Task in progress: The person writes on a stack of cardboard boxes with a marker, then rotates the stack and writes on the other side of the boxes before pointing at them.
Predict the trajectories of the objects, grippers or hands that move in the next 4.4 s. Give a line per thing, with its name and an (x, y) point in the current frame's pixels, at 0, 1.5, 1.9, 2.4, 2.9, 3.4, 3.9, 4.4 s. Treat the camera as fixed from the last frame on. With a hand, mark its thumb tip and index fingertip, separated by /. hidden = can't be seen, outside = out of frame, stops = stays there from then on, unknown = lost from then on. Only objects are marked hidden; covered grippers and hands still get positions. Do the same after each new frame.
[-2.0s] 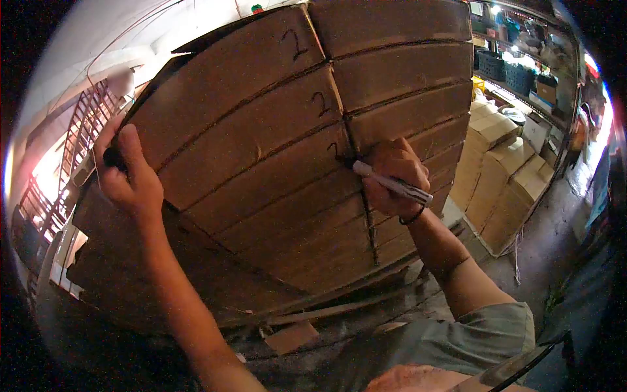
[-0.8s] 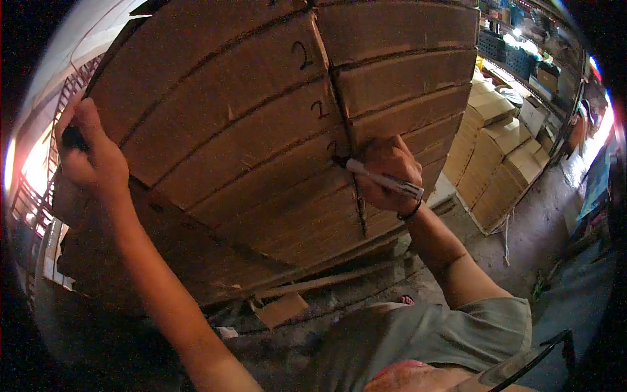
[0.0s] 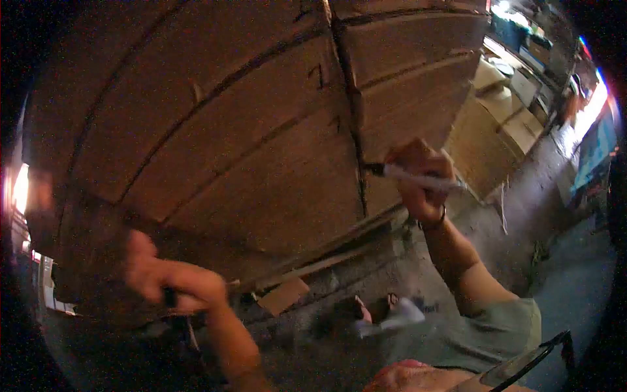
white-barreled marker: (413, 177) (387, 130) (390, 128) (388, 163) (390, 159) (390, 182) (386, 169) (394, 173)
black marker cap: (169, 296) (231, 206) (221, 201) (228, 212) (227, 215) (231, 221) stops
left hand: (162, 263)/(152, 253) (236, 199)/(227, 202) (230, 196)/(213, 196) (235, 205)/(222, 207) (233, 209)/(222, 211) (239, 214)/(228, 216) (235, 213)/(223, 214) (238, 216)/(223, 219)
right hand: (407, 180)/(414, 168) (369, 139)/(377, 126) (369, 133)/(379, 126) (371, 170)/(381, 157) (369, 164)/(379, 155) (374, 186)/(383, 176) (370, 171)/(379, 164) (380, 176)/(386, 169)

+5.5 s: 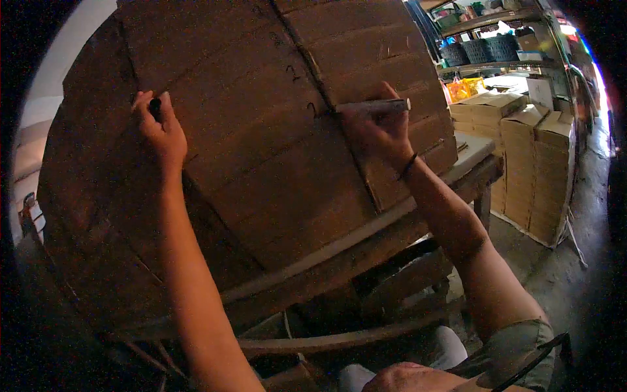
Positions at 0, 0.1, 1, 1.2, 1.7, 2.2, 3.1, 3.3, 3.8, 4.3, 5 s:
white-barreled marker: (370, 106) (380, 119) (377, 149) (390, 151) (383, 184) (396, 182) (399, 206) (397, 212) (432, 192) (484, 164) (465, 164)
black marker cap: (155, 106) (155, 106) (147, 106) (149, 105) (144, 104) (144, 101) (140, 97) (139, 96) (127, 110) (118, 122) (149, 163)
left hand: (165, 94)/(153, 90) (165, 95)/(153, 91) (160, 94)/(148, 91) (162, 91)/(149, 89) (159, 90)/(146, 89) (159, 88)/(147, 87) (155, 84)/(147, 84) (156, 84)/(146, 85) (152, 89)/(144, 82) (130, 112)/(113, 110) (161, 143)/(142, 150)
right hand: (358, 111)/(357, 101) (361, 128)/(365, 110) (354, 152)/(365, 142) (369, 154)/(378, 146) (371, 181)/(380, 175) (379, 181)/(389, 177) (382, 204)/(392, 198) (383, 211)/(390, 206) (425, 197)/(427, 179) (472, 164)/(481, 156) (454, 165)/(462, 156)

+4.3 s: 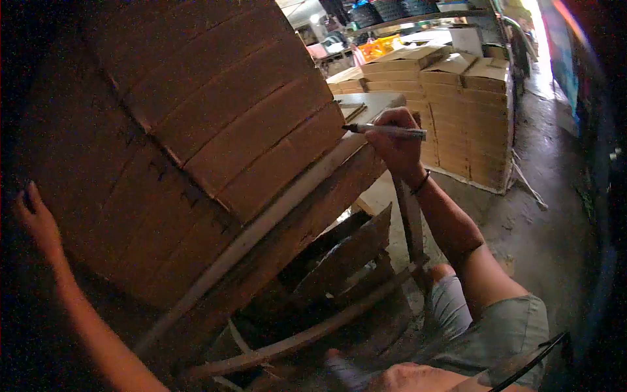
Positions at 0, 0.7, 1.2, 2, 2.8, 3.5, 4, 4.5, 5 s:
white-barreled marker: (386, 131) (362, 135) (360, 139) (344, 110) (344, 113) (318, 87) (322, 89) (298, 52) (303, 51)
black marker cap: (26, 200) (55, 231) (49, 242) (71, 242) (67, 240) (78, 240) stops
left hand: (31, 187)/(21, 189) (57, 210)/(48, 220) (50, 219)/(47, 226) (70, 224)/(63, 232) (68, 222)/(62, 228) (76, 222)/(69, 231) stops
right hand: (368, 134)/(379, 122) (348, 139)/(356, 126) (348, 144)/(352, 131) (327, 113)/(336, 105) (324, 117)/(334, 109) (302, 92)/(311, 81) (302, 92)/(314, 85) (278, 58)/(283, 50) (279, 55)/(288, 52)

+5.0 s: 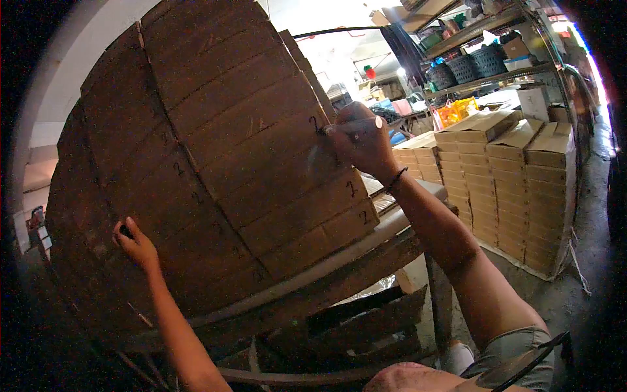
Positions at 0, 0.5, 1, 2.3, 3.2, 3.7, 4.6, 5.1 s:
white-barreled marker: (355, 125) (337, 92) (331, 84) (339, 66) (316, 80) (323, 83) (298, 44) (307, 43)
black marker cap: (124, 230) (129, 233) (128, 233) (81, 177) (88, 171) stops
left hand: (128, 219)/(121, 221) (132, 221)/(124, 223) (130, 222)/(123, 224) (92, 162)/(89, 169) stops
right hand: (331, 127)/(340, 125) (321, 106)/(327, 103) (309, 89)/(320, 83) (323, 74)/(329, 58) (299, 89)/(304, 71) (303, 89)/(310, 74) (281, 53)/(291, 38) (286, 52)/(296, 40)

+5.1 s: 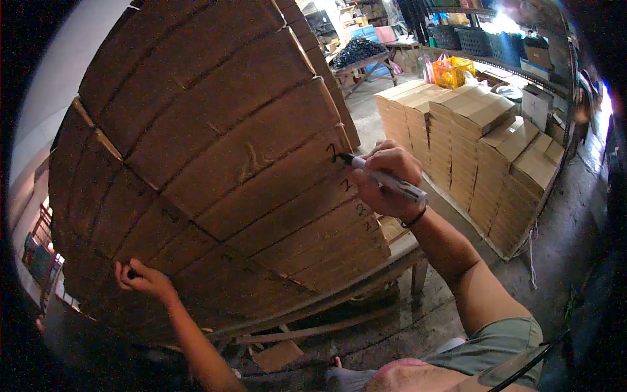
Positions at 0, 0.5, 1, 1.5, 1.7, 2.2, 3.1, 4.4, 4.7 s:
white-barreled marker: (384, 178) (367, 138) (373, 143) (350, 79) (348, 83) (354, 89) (314, 31) outside outside
black marker cap: (132, 273) (137, 273) (136, 274) (144, 272) stops
left hand: (129, 259)/(126, 264) (135, 261)/(131, 265) (135, 259)/(132, 264) (142, 260)/(139, 264) (143, 260)/(140, 265) stops
right hand: (356, 172)/(371, 164) (335, 139)/(353, 121) (342, 135)/(357, 127) (315, 80)/(331, 74) (314, 84)/(331, 71) (316, 89)/(336, 77) (282, 34)/(299, 19) outside outside

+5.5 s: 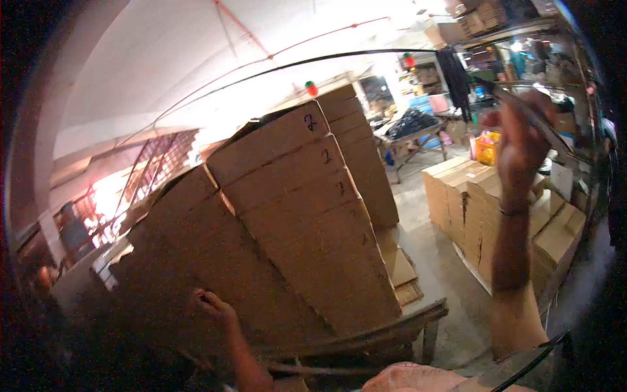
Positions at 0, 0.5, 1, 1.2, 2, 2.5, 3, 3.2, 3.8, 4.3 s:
white-barreled marker: (524, 111) (497, 318) outside outside outside (499, 391) (524, 355) (527, 354) (519, 346) (514, 343)
black marker cap: (204, 299) (450, 362) outside outside outside outside (515, 353) (519, 351) (510, 343) (503, 341)
left hand: (209, 291)/(202, 295) (465, 354)/(455, 335) outside outside outside outside/(497, 389) (390, 323)/(374, 320) (387, 319)/(370, 314) (382, 320)/(367, 314) (376, 295)/(356, 283)
right hand: (497, 110)/(499, 104) (486, 332)/(492, 319) outside outside outside outside/(488, 383) (519, 365)/(518, 355) (521, 363)/(520, 356) (512, 355)/(512, 348) (507, 351)/(506, 345)

